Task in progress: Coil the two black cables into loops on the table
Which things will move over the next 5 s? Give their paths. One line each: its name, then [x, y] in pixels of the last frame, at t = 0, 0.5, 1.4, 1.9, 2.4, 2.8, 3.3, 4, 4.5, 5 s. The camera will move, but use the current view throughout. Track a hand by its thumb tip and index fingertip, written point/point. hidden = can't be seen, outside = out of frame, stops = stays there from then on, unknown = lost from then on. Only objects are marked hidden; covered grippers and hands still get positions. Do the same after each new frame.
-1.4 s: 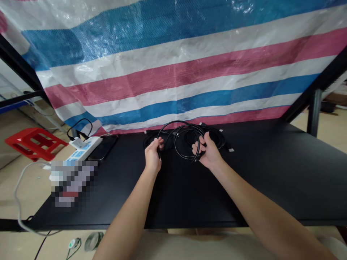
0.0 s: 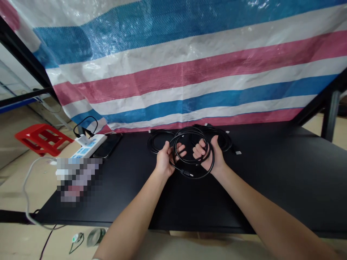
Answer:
black cable: [192, 151] [186, 144] [158, 136] [160, 138] [164, 138] stops
black cable: [216, 139] [216, 139] [216, 139] [216, 139] [216, 139] [216, 139] [216, 139] [212, 136] [208, 134] [191, 131]
left hand: [166, 142]/[167, 151] [164, 142]/[163, 148] [146, 139]/[145, 135] [162, 146]/[159, 138] [166, 154]/[170, 152] [172, 148]/[176, 145] [171, 148]/[174, 142] [165, 142]/[165, 136] [186, 150]/[186, 141] [152, 131]/[153, 144]
right hand: [215, 135]/[204, 149] [196, 133]/[199, 148] [168, 131]/[171, 136] [172, 139]/[174, 130] [189, 134]/[188, 134] [227, 136]/[225, 136] [222, 138]/[223, 139] [227, 130]/[225, 130] [208, 140]/[204, 140] [231, 131]/[230, 136]

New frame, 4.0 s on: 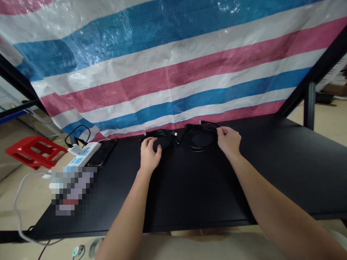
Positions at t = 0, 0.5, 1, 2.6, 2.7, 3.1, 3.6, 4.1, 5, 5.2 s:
black cable: [201, 135] [195, 134] [180, 132] [178, 129] [179, 129] [182, 130] [182, 134] [177, 148] [158, 139] [154, 138]
left hand: [157, 145]/[157, 139] [178, 151]/[177, 142] [143, 135]/[145, 148] [128, 142]/[131, 143] [134, 140]/[137, 145] [135, 138]/[138, 152] [150, 139]/[150, 155] [153, 142]/[158, 141] [145, 141]/[143, 135] [147, 143]/[144, 137]
right hand: [216, 127]/[214, 128] [196, 140]/[193, 140] [220, 128]/[220, 133] unknown

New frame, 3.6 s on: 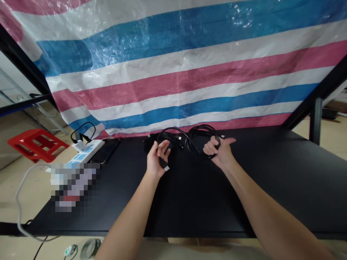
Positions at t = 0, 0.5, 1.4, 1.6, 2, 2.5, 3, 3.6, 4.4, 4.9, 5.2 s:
black cable: [191, 139] [184, 151] [163, 142] [159, 141] [156, 144] [162, 145] stops
black cable: [205, 142] [205, 142] [205, 142] [205, 142] [205, 142] [205, 142] [205, 142] [210, 140] [200, 144] [194, 144] [190, 150]
left hand: [156, 140]/[156, 157] [159, 144]/[164, 143] [150, 142]/[149, 136] [152, 145]/[149, 138] [166, 153]/[166, 149] [171, 157]/[173, 153] [172, 158]/[174, 156] [174, 156]/[172, 144] [180, 152]/[180, 147] [162, 145]/[158, 154] [154, 140]/[152, 155]
right hand: [232, 132]/[217, 146] [192, 145]/[197, 149] [174, 140]/[175, 145] [170, 139]/[170, 141] [169, 141]/[168, 136] [196, 139]/[192, 137] [216, 144]/[219, 142] [222, 131]/[225, 132] [217, 145]/[213, 138] [229, 136]/[228, 135] [213, 142]/[211, 138]

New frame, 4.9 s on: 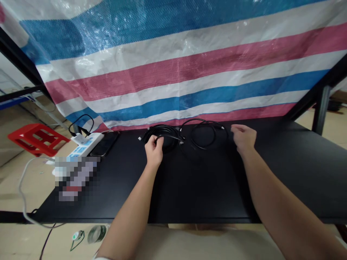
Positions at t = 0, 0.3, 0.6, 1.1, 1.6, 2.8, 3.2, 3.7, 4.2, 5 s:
black cable: [194, 134] [190, 141] [190, 148] [185, 132] [188, 127] [194, 132] [194, 131] [194, 130] [190, 131] [182, 138]
left hand: [161, 136]/[157, 146] [153, 131]/[151, 147] [152, 130]/[153, 146] [132, 128]/[140, 139] [138, 128]/[141, 135] [156, 131]/[156, 141] [168, 139]/[167, 145] [160, 136]/[157, 147] [164, 132]/[160, 147] [169, 134]/[168, 150]
right hand: [229, 127]/[229, 126] [213, 133]/[211, 129] [202, 140]/[202, 136] [234, 124]/[235, 125] [240, 120]/[241, 125] [224, 118]/[223, 128] [202, 130]/[213, 132] [224, 115]/[221, 132] [194, 134]/[208, 137] [191, 134]/[200, 147]

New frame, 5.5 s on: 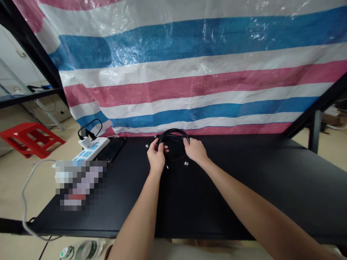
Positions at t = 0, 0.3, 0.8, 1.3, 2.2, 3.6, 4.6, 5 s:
black cable: [168, 148] [168, 148] [168, 148] [192, 151] [221, 147] stops
black cable: [168, 147] [168, 147] [168, 147] [192, 150] [222, 147] stops
black cable: [169, 146] [169, 146] [169, 146] [192, 150] [221, 146] stops
black cable: [173, 144] [167, 143] [168, 146] [191, 149] [207, 143] [192, 142] [203, 141] [197, 140]
left hand: [163, 141]/[160, 137] [155, 144]/[154, 140] [154, 148]/[156, 143] [171, 155]/[178, 150] [161, 150]/[163, 149] [144, 138]/[152, 152] [169, 143]/[168, 152] [156, 136]/[157, 148]
right hand: [183, 139]/[183, 146] [175, 136]/[177, 139] [168, 152]/[171, 149] [197, 150]/[202, 155] [221, 143]/[221, 142] [225, 144]/[221, 139] [227, 135]/[228, 139] [228, 142]/[226, 135]

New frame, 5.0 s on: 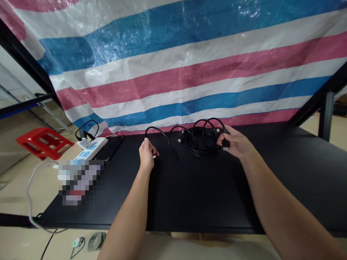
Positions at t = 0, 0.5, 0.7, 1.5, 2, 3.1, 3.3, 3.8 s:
black cable: [187, 135] [190, 128] [186, 129] [186, 129] [194, 131] [186, 149] [188, 147] [177, 146]
left hand: [146, 133]/[148, 145] [133, 138]/[135, 146] [120, 146]/[122, 152] [134, 137]/[136, 148] [157, 134]/[158, 149] [165, 139]/[164, 154] [168, 141]/[169, 149] [164, 142]/[158, 134]
right hand: [220, 135]/[219, 128] [233, 125]/[248, 129] [224, 128]/[248, 127] [233, 118]/[229, 129] [204, 130]/[215, 135] [195, 147]/[203, 151] [195, 142]/[205, 148] [186, 143]/[189, 150]

